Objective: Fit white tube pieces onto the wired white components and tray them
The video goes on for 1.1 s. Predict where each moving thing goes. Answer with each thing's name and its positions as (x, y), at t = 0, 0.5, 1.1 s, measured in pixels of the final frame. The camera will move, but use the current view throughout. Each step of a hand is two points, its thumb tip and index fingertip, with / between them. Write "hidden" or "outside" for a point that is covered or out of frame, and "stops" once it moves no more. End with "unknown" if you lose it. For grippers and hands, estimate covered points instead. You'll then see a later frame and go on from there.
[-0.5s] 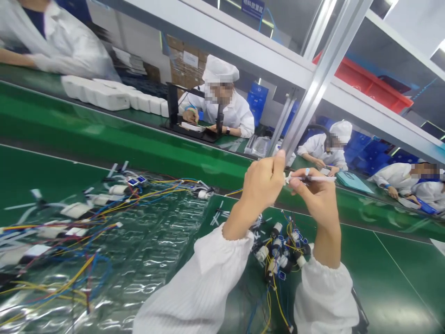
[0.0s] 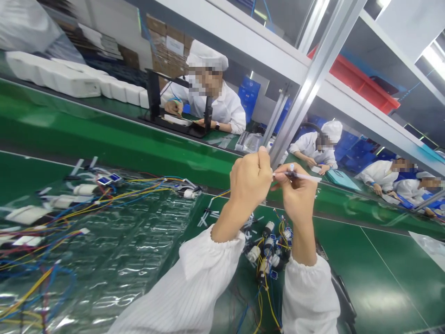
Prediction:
left hand: (264, 148)/(264, 175) (261, 148)/(261, 174) (271, 154)/(269, 179)

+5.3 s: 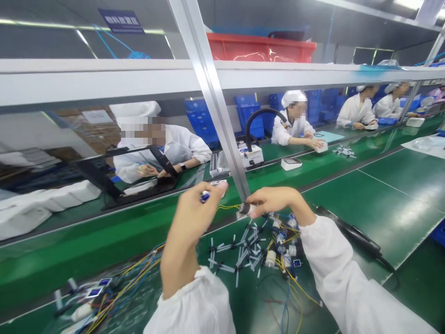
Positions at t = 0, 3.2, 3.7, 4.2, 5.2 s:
right hand: (251, 219)/(259, 213) outside outside (389, 172)/(397, 170) (405, 169)/(398, 167)

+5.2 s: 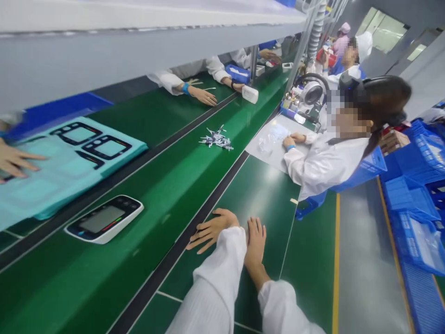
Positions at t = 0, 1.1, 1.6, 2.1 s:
left hand: (219, 214)/(199, 227) (213, 222)/(199, 236) (211, 222)/(208, 237) (211, 218)/(197, 232)
right hand: (250, 234)/(246, 222) (206, 139)/(215, 128) (212, 134)/(217, 130) unknown

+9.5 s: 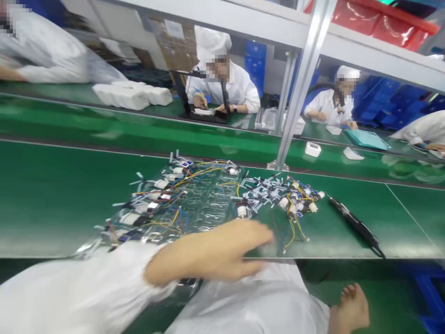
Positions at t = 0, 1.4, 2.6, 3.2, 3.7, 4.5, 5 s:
white cylindrical pump with yellow wires: hidden (281, 174) (354, 164) (345, 158) (344, 153) (346, 153) (347, 169)
white tube piece with black joint: hidden (288, 155) (358, 140) (356, 134) (360, 135) (356, 134) (358, 149)
small blue and white wired valve: hidden hidden hidden (327, 128) (332, 120) (337, 133) (342, 145)
left hand: (260, 271)/(272, 254) (229, 232)/(237, 227) unknown

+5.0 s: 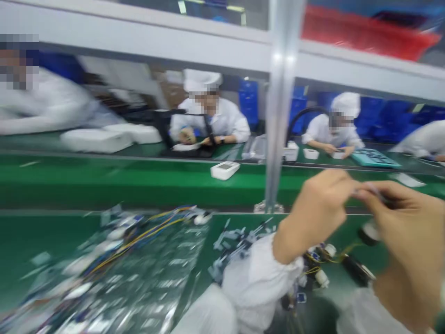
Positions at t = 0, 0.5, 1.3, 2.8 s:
white cylindrical pump with yellow wires: (370, 232) (344, 217) hidden (230, 241)
white tube piece with black joint: (379, 196) (352, 183) (347, 187) hidden
small blue and white wired valve: (353, 192) (329, 175) (334, 182) (212, 238)
left hand: (347, 191)/(372, 196) (331, 176)/(335, 173) (335, 183)/(342, 185) (124, 225)/(124, 221)
right hand: (352, 188)/(352, 190) (339, 182)/(342, 182) (346, 185)/(341, 193) (207, 251)/(225, 250)

